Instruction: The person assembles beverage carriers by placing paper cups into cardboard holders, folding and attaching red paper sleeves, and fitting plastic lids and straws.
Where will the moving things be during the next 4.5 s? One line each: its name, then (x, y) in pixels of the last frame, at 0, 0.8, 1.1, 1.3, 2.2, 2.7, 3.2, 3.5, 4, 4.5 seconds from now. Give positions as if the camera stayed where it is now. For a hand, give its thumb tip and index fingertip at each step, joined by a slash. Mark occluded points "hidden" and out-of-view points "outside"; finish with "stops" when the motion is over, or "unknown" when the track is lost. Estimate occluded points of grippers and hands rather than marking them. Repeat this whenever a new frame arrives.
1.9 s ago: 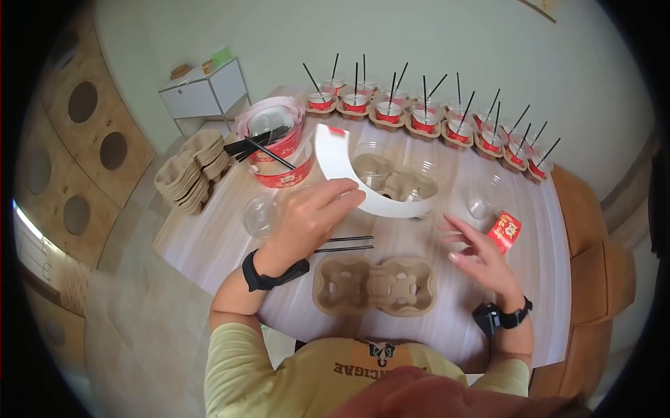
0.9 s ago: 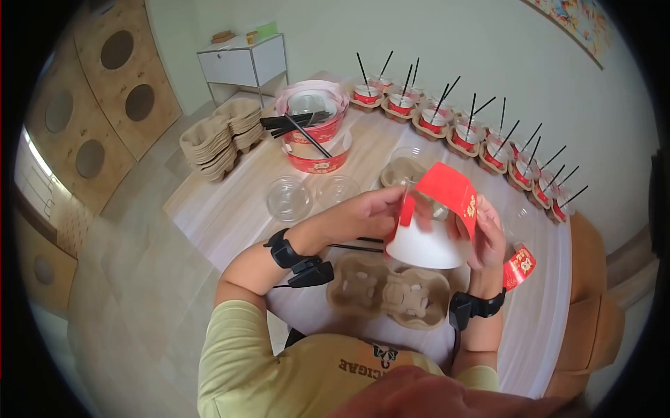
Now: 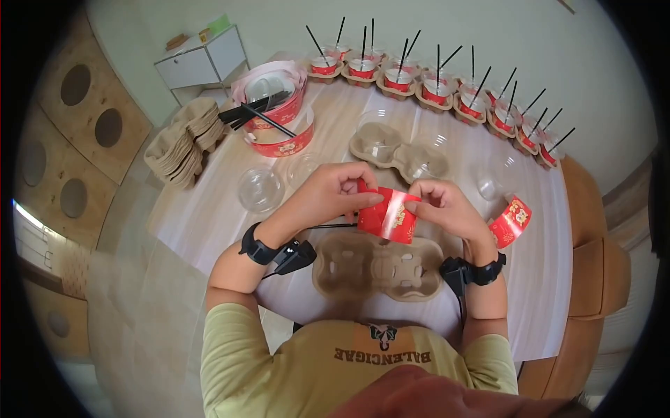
red paper cup sleeve: (388, 214) (386, 223) (383, 229) (382, 228) (391, 186) (320, 158) (336, 188) (346, 198) (347, 150) (366, 161)
clear plastic cup: (375, 133) (375, 133) (375, 133) (375, 133) (375, 133) (370, 133) (364, 138) (364, 142) (425, 104) (427, 122)
left hand: (377, 199)/(371, 196) (379, 227)/(375, 210) (379, 234)/(382, 206) (378, 233)/(378, 213) (364, 198)/(373, 170) (299, 141)/(295, 137) (326, 169)/(326, 162) (343, 183)/(344, 176) (339, 132)/(334, 128) (353, 137)/(352, 136)
right hand: (408, 207)/(410, 211) (401, 214)/(398, 210) (396, 222)/(393, 217) (395, 224)/(391, 217) (427, 172)/(413, 170) (378, 151)/(377, 132) (375, 150)/(377, 150) (374, 155)/(375, 152) (434, 124)/(430, 123) (437, 140)/(433, 135)

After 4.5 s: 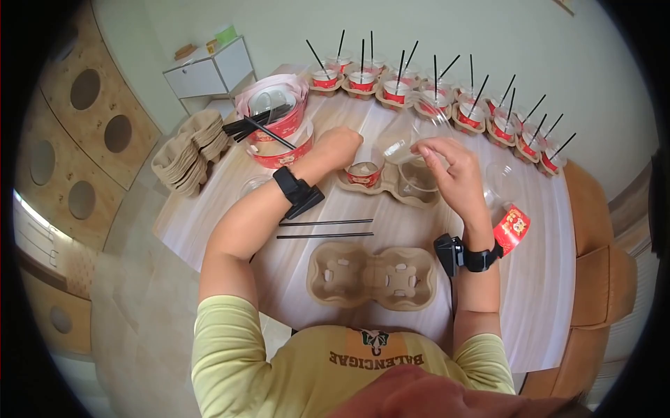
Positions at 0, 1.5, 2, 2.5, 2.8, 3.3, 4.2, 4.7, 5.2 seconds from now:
red paper cup sleeve: hidden hidden (283, 155) (293, 151) (294, 154) (392, 183) (415, 210) (396, 210) (399, 228)
clear plastic cup: (415, 134) (361, 157) stops
left hand: (350, 149)/(349, 148) (353, 183)/(364, 141) (255, 157)/(255, 152) (278, 169)/(276, 161) (274, 164)/(273, 162) (348, 200)/(358, 191) (342, 198)/(343, 135) (327, 181)/(361, 149) (314, 254)/(347, 227)
right hand: (425, 151)/(421, 147) (368, 183)/(370, 183) (367, 190)/(362, 171) (401, 209)/(398, 178) (400, 210)/(396, 182) (443, 162)/(415, 146) (491, 179)/(458, 180) (479, 197)/(451, 211) (453, 203)/(434, 204)

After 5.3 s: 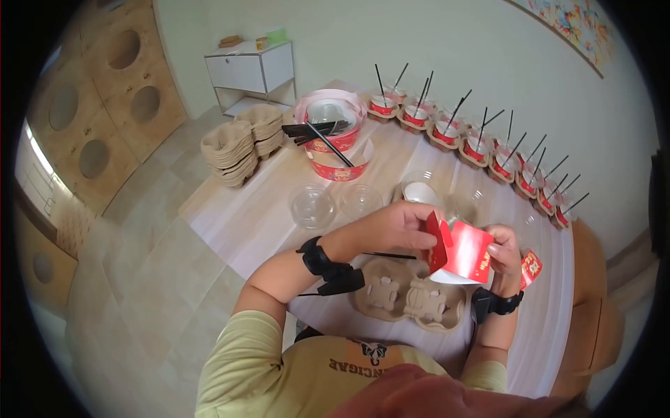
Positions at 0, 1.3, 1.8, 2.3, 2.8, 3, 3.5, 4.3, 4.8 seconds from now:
red paper cup sleeve: (459, 251) (429, 263) (427, 262) (426, 261) (424, 264) (423, 266) (423, 262) (457, 211) (439, 252)
left hand: (435, 245)/(436, 242) (423, 265)/(428, 257) (421, 263)/(423, 257) (421, 264)/(423, 255) (422, 263)/(427, 257) (422, 263)/(425, 259) (422, 260)/(422, 252) (450, 194)/(460, 183) (449, 235)/(450, 231)
right hand: (493, 244)/(480, 246) (448, 253)/(449, 255) (447, 258)/(445, 255) (447, 259)/(443, 256) (445, 262)/(443, 259) (444, 263)/(442, 260) (443, 255)/(440, 252) (491, 193)/(474, 191) (469, 223)/(469, 218)

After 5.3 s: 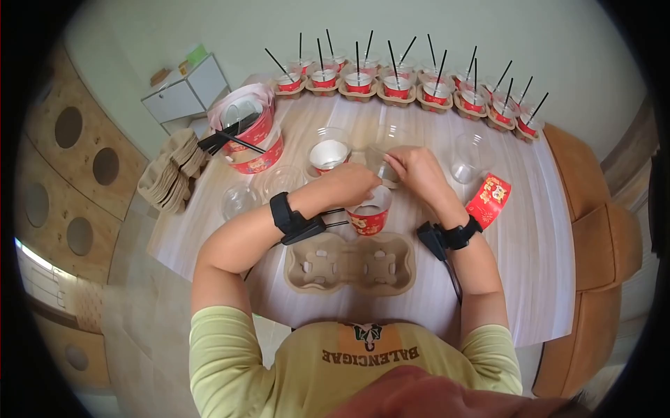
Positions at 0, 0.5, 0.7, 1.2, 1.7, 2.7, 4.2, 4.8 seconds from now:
red paper cup sleeve: (368, 211) (379, 163) (386, 153) (384, 162) (382, 161) (395, 169) (384, 161) (384, 161)
clear plastic cup: (388, 149) (437, 111) (441, 114) (438, 116) (435, 117) hidden (382, 147) (385, 147)
left hand: (368, 199)/(368, 191) (372, 150)/(372, 142) (377, 138)/(374, 133) (368, 144)/(371, 139) (369, 142)/(369, 139) (404, 189)/(404, 148) (264, 214)/(265, 202) (239, 221)/(235, 194)
right hand: (388, 160)/(392, 157) (458, 125)/(460, 117) (464, 126)/(465, 119) (453, 129)/(455, 125) (448, 131)/(450, 128) unknown

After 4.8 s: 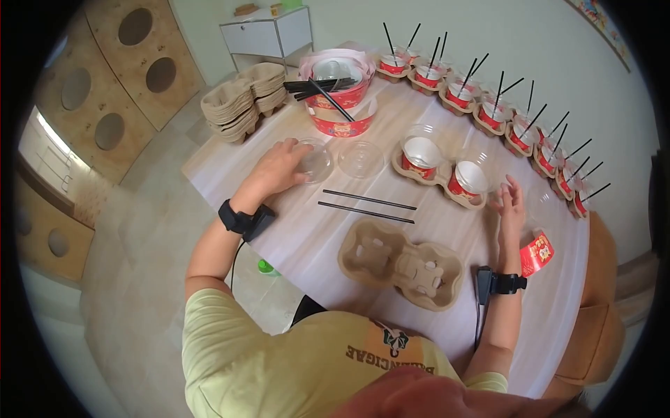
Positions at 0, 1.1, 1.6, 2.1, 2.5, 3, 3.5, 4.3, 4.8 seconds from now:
clear plastic lid: (312, 161) (314, 156) (431, 147) (431, 144) (429, 145) (429, 144) hidden hidden (424, 139)
left hand: (306, 178)/(313, 149) (320, 162)/(308, 114) (420, 178)/(441, 124) (422, 179)/(448, 142) (419, 183)/(447, 143) (418, 187)/(449, 143) unknown
right hand: (504, 188)/(505, 177) (488, 195)/(486, 186) (487, 193)/(486, 185) (481, 193)/(482, 182) stops

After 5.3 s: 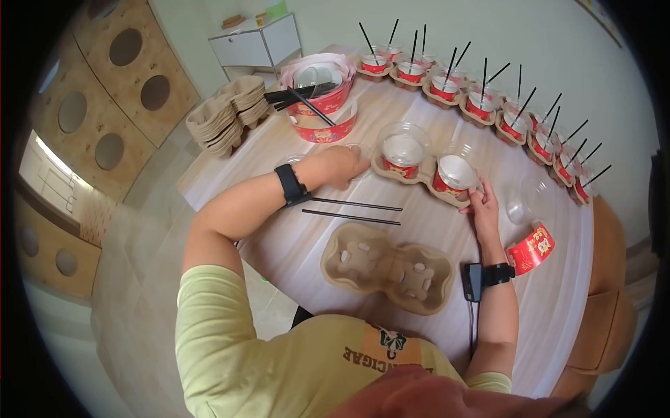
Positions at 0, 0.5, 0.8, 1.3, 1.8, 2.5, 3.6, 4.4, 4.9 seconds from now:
clear plastic lid: (353, 161) (335, 119) (428, 138) (462, 163) (464, 163) (464, 166) (461, 159) stops
black straw: (356, 204) (356, 204) (356, 204) (356, 204) (356, 204) (356, 204) (375, 197) (410, 149) (477, 154)
black straw: (352, 217) (352, 217) (352, 217) (352, 217) (352, 217) (352, 217) (372, 203) (406, 147) (372, 100)
left hand: (345, 182)/(357, 166) (324, 129)/(331, 115) (407, 146)/(441, 127) (434, 182)/(471, 171) (435, 193)/(479, 168) (442, 203)/(485, 166) (336, 205)/(339, 199) (413, 179)/(415, 164) (382, 103)/(384, 106)
right hand: (471, 187)/(476, 172) (470, 188)/(477, 173) (470, 189)/(478, 174) (470, 190)/(476, 173) (469, 191)/(476, 172) (470, 190)/(477, 175) (471, 225)/(478, 200) (432, 200)/(415, 198) (474, 172)/(466, 169)

